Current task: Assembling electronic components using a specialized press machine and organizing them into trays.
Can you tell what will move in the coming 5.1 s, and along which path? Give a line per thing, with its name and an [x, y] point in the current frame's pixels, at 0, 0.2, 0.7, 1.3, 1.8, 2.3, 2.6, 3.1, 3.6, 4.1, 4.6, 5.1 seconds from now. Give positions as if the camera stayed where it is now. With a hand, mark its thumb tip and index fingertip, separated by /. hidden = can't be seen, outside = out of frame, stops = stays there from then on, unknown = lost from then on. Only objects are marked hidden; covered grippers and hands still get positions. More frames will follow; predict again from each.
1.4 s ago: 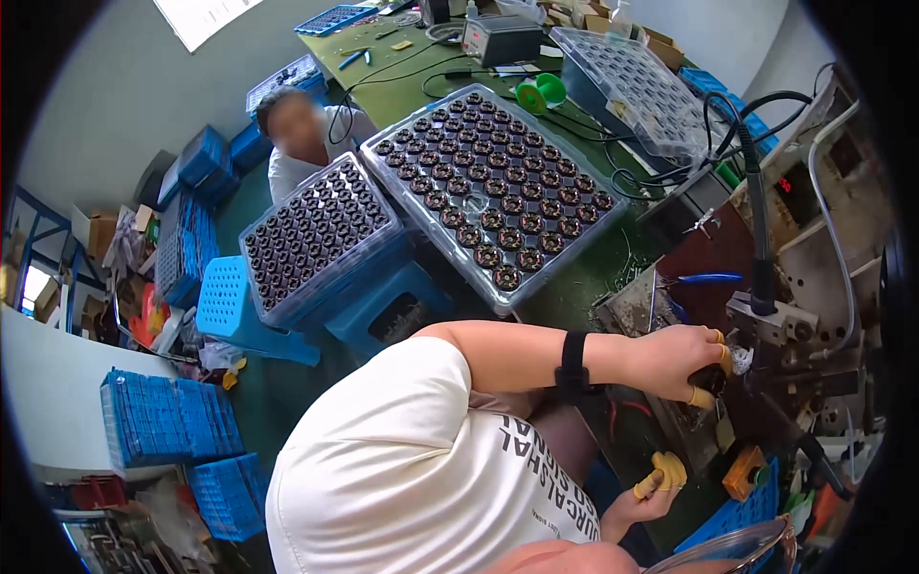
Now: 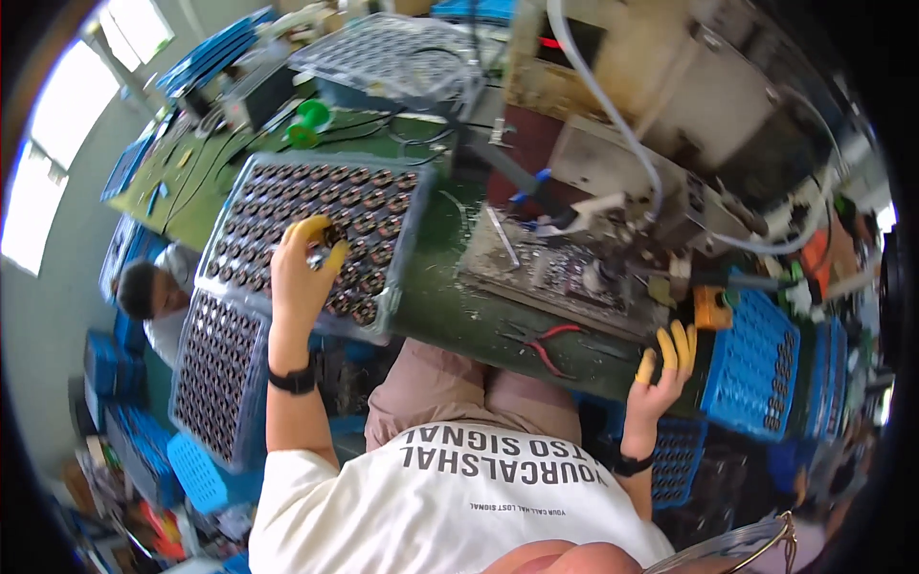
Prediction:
round black coil component: [609, 270] [609, 270] [609, 270] [609, 270] [609, 270] [609, 270] [609, 270] [652, 283] [670, 348] [680, 344] [723, 300] [755, 353]
round black coil component: [332, 235] [397, 239] [406, 239] [417, 241] [417, 244] [415, 241] [423, 243] [538, 258] [603, 264] [604, 266] [612, 271] [612, 271]
round black coil component: hidden hidden hidden [329, 269] [329, 269] [329, 269] [329, 269] [329, 269] [329, 269] [329, 269] [338, 275] [349, 268]
left hand: [340, 247]/[328, 221] [399, 258]/[395, 223] [414, 257]/[408, 222] [422, 257]/[414, 223] [419, 259]/[414, 224] [421, 260]/[411, 223] [428, 260]/[420, 224] [541, 280]/[539, 234] [603, 287]/[605, 244] [608, 288]/[615, 227] [356, 273]/[347, 247] [365, 278]/[356, 253]

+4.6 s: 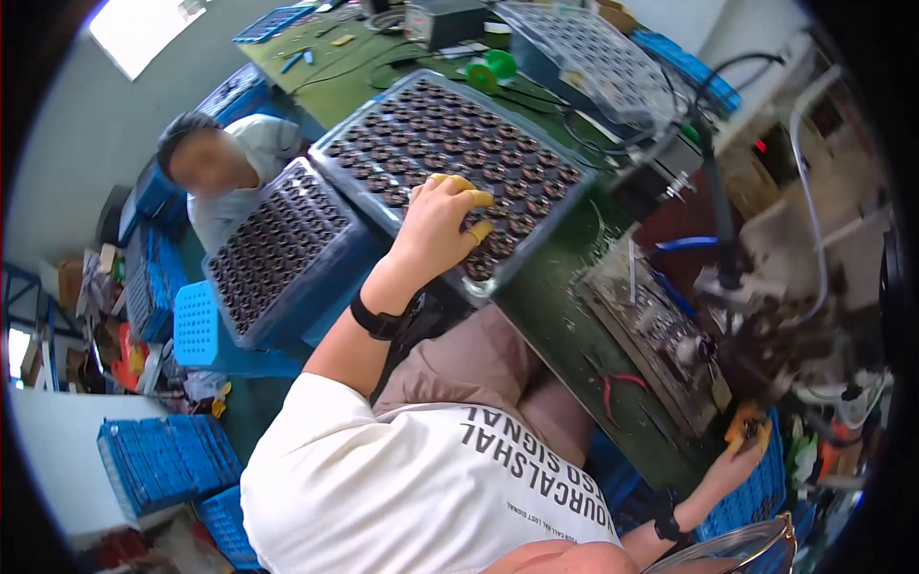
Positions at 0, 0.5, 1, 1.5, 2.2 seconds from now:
round black coil component: [751, 428] [750, 487] [760, 452] [769, 441] hidden
round black coil component: [472, 220] [482, 220] [534, 237] [553, 249] [546, 260]
left hand: [484, 227]/[489, 199] [486, 236]/[490, 210] [521, 247]/[535, 218] [547, 268]/[555, 231] [540, 274]/[548, 240]
right hand: [743, 434]/[765, 428] [743, 480]/[759, 471] [755, 451]/[765, 447] [759, 443]/[773, 431] [677, 441]/[683, 433]

